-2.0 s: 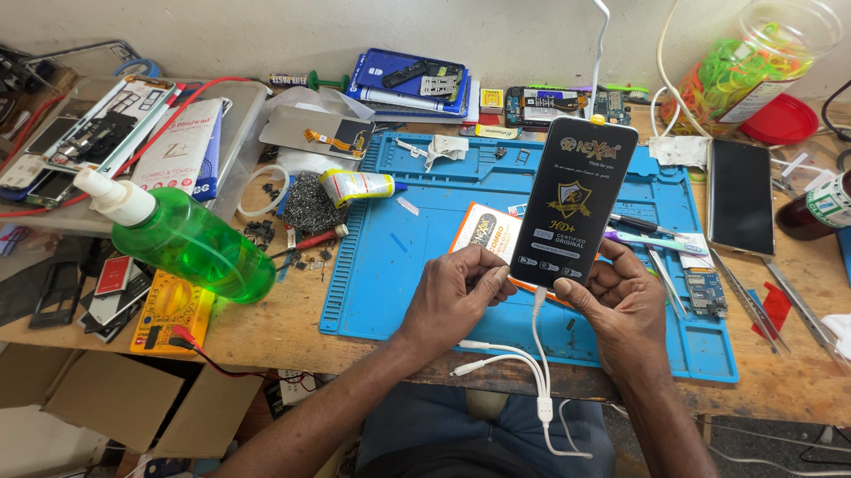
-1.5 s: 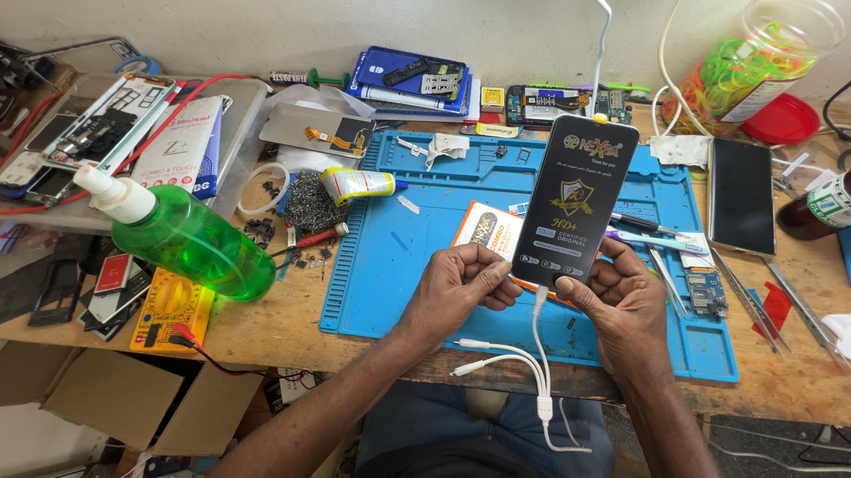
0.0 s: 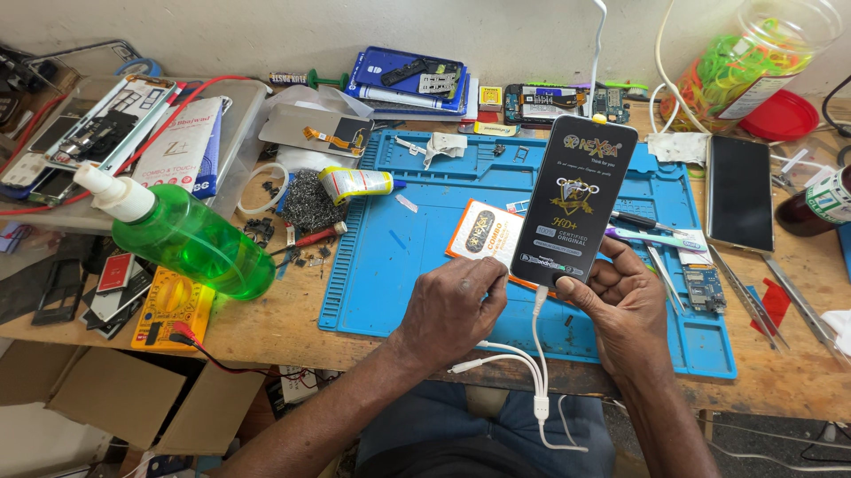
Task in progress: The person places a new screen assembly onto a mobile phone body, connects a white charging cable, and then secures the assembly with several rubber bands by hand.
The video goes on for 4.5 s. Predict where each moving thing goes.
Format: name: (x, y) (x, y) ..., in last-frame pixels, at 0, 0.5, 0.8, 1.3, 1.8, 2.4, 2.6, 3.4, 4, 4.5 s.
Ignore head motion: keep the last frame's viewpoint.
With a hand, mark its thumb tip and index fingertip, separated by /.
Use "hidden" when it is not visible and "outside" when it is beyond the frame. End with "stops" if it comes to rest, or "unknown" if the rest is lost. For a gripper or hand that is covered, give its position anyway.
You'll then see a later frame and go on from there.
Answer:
black phone with printed screen film: (573, 203) (574, 204) (574, 203) (574, 204) (572, 204) (573, 205) (575, 205) (573, 206) (563, 211) (536, 237)
left hand: (505, 280)/(497, 277) (505, 272)/(512, 278) (504, 271)/(513, 279) (507, 278)/(508, 281) (506, 274)/(506, 284) (505, 272)/(511, 279) (506, 270)/(513, 281) (492, 260)/(501, 280) (521, 282)/(524, 261) (504, 220)/(512, 221)
right hand: (561, 283)/(581, 237) (560, 286)/(582, 240) (560, 286)/(583, 239) (561, 285)/(582, 241) (560, 288)/(581, 240) (562, 287)/(582, 241) (562, 286)/(581, 241) (567, 285)/(583, 242) (560, 286)/(574, 241) (548, 307)/(553, 266)

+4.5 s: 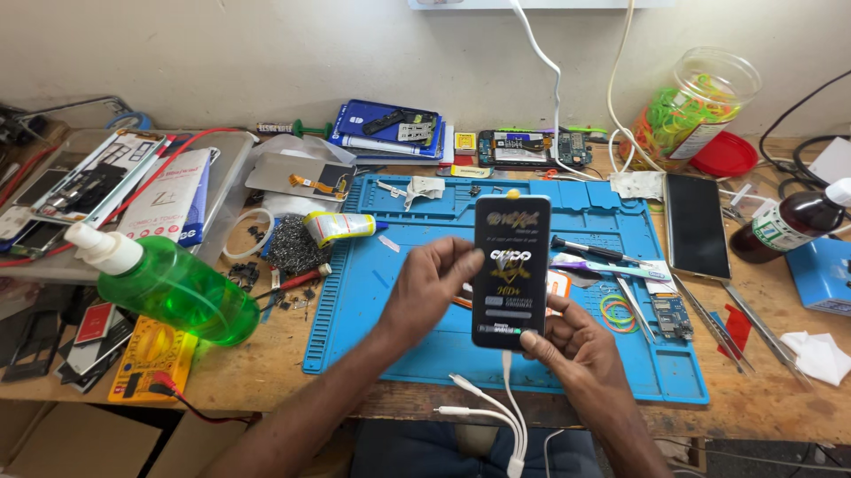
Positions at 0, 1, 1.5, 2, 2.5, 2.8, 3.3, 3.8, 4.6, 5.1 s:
black phone with printed screen film: (511, 272) (511, 346) (515, 356) (508, 284) (528, 256) (528, 254) (530, 250) (528, 252) (525, 300) (513, 319)
white multi-head charging cable: (517, 438) (490, 460) (495, 467) (534, 446) (541, 436) (543, 436) (543, 439) (539, 443) (521, 459) (508, 464)
left hand: (480, 257)/(488, 258) (498, 282)/(505, 268) (498, 283)/(507, 280) (472, 248)/(476, 239) (510, 300)/(512, 293) (517, 314)/(514, 290) (514, 313)/(513, 289) (506, 305)/(510, 291) (499, 284)/(511, 284) (491, 275)/(502, 277)
right hand: (526, 338)/(529, 298) (539, 309)/(541, 274) (542, 301)/(538, 281) (529, 327)/(522, 299) (537, 320)/(541, 271) (536, 319)/(541, 269) (531, 319)/(541, 267) (536, 314)/(544, 272) (550, 314)/(542, 303) (528, 342)/(523, 319)

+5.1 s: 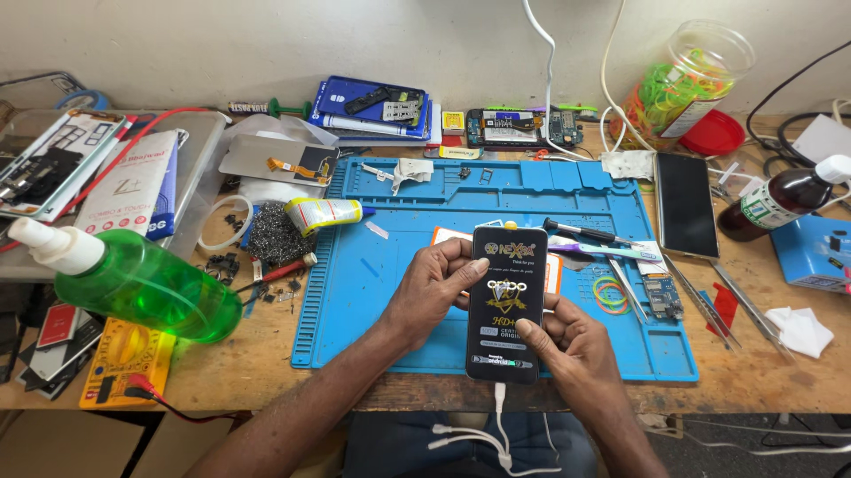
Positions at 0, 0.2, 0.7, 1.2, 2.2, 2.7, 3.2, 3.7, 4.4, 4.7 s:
black phone with printed screen film: (507, 304) (500, 314) (495, 324) (493, 332) (480, 272) (477, 273) (483, 284) (486, 289) (489, 293) (491, 294)
white multi-head charging cable: (504, 449) (500, 452) (506, 462) (521, 469) (522, 434) (520, 435) (502, 433) (497, 432) (497, 436) (499, 439)
left hand: (484, 259)/(495, 261) (481, 252)/(492, 259) (505, 262)/(508, 259) (513, 282)/(517, 271) (411, 209)/(521, 229) (419, 213)/(509, 225) (473, 234)/(483, 227) (481, 242)/(491, 232) stops
right hand: (522, 326)/(516, 303) (516, 336)/(511, 313) (512, 344)/(506, 320) (513, 350)/(510, 322) (504, 309)/(492, 296) (497, 312)/(488, 296) (523, 285)/(512, 277) (520, 282)/(516, 287) (523, 284)/(518, 288) (525, 287)/(522, 291)

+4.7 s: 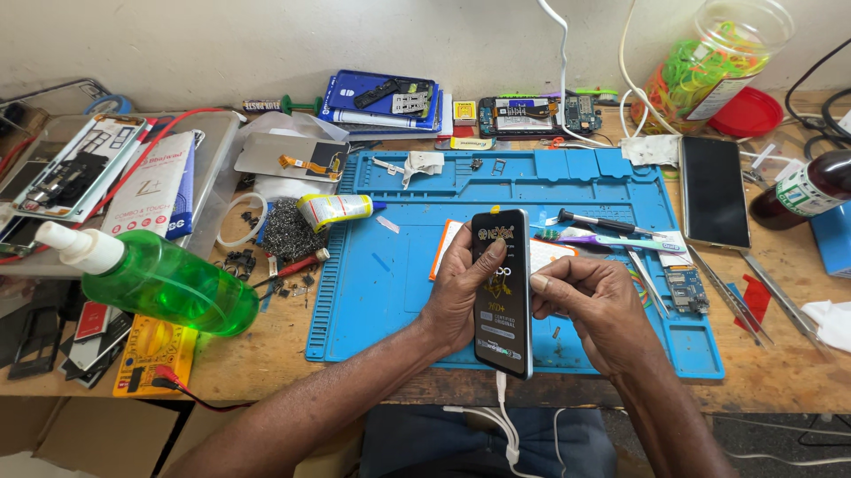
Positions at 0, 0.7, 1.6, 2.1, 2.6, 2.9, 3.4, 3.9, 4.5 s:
black phone with printed screen film: (503, 292) (502, 294) (505, 285) (503, 284) (516, 273) (549, 254) (546, 238) (544, 238) (509, 235)
white multi-head charging cable: (512, 441) (510, 442) (520, 448) (531, 448) (543, 440) (560, 446) (559, 435) (547, 434) (549, 426)
left hand: (497, 242)/(507, 230) (499, 241)/(508, 233) (495, 240)/(496, 225) (497, 245)/(492, 226) (474, 214)/(500, 212) (527, 306)/(533, 279) (522, 311)/(518, 298) (513, 304)/(522, 281) (496, 240)/(523, 233)
right hand: (539, 284)/(535, 288) (537, 285)/(533, 289) (529, 300)/(533, 272) (529, 302)/(540, 269) (536, 322)/(531, 299) (559, 309)/(556, 285) (551, 306)/(552, 277) (551, 306)/(550, 276) (535, 298)/(525, 290)

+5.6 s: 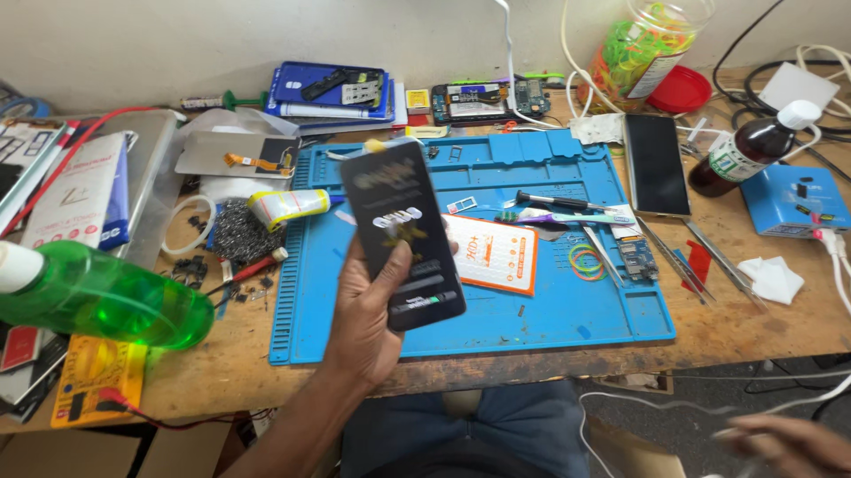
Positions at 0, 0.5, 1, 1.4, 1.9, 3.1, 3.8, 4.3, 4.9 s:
black phone with printed screen film: (400, 236) (436, 240) (488, 257) (484, 273) (475, 271) (495, 258) (461, 274) (454, 287) (454, 293)
small SIM card tray: (461, 204) (461, 204) (461, 204) (461, 204) (457, 194) (532, 162) (515, 262) (510, 284) (506, 282)
left hand: (405, 246)/(405, 214) (446, 255)/(442, 227) (464, 252)/(465, 215) (431, 218)/(434, 183) (465, 272)/(432, 207) (502, 251)/(505, 219) (464, 265)/(486, 262) (465, 271)/(485, 277) (463, 277)/(482, 272)
right hand: (750, 422)/(742, 399) (740, 388)/(737, 369) (514, 275)/(510, 237) (499, 284)/(505, 251) (476, 200)/(468, 189) (542, 163)/(542, 168) (524, 263)/(517, 267) (516, 280)/(508, 282) (507, 276)/(503, 255)

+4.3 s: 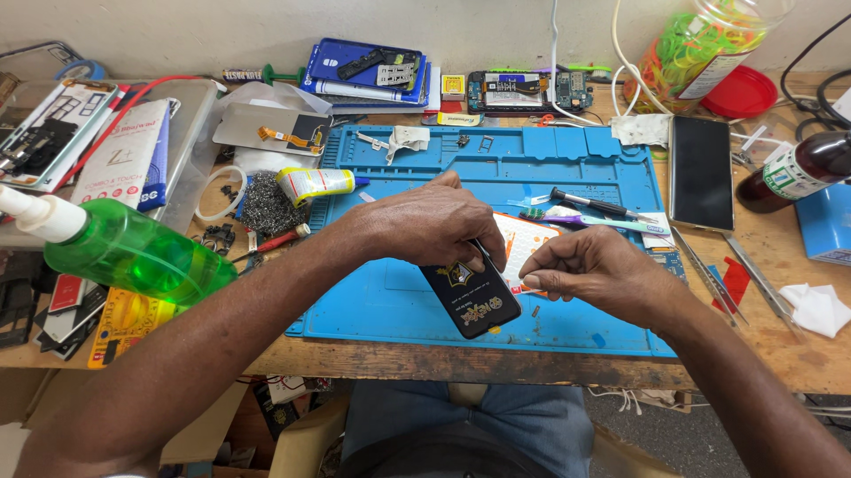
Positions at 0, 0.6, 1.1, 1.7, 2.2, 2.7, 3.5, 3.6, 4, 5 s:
black phone with printed screen film: (464, 284) (464, 290) (481, 281) (502, 229) (498, 236) (492, 198) (479, 222) (478, 223) (482, 223) (491, 240)
green and purple toothbrush: (598, 222) (598, 222) (598, 222) (598, 222) (598, 222) (598, 222) (582, 189) (641, 171) (641, 195) (641, 195)
left hand: (477, 269)/(497, 277) (474, 275)/(494, 271) (486, 245)/(503, 244) (499, 205)/(518, 197) (482, 224)/(505, 207) (464, 176)/(471, 163) (448, 175)/(464, 160) (447, 174)/(464, 161) (450, 173)/(468, 156) (436, 162)/(435, 133)
right hand: (529, 283)/(521, 284) (520, 277)/(519, 256) (522, 285)/(522, 259) (545, 229)/(547, 204) (539, 245)/(546, 200) (515, 209)/(504, 193) (583, 196)/(570, 173) (590, 192)/(579, 166) (507, 218)/(507, 190) (741, 18)/outside

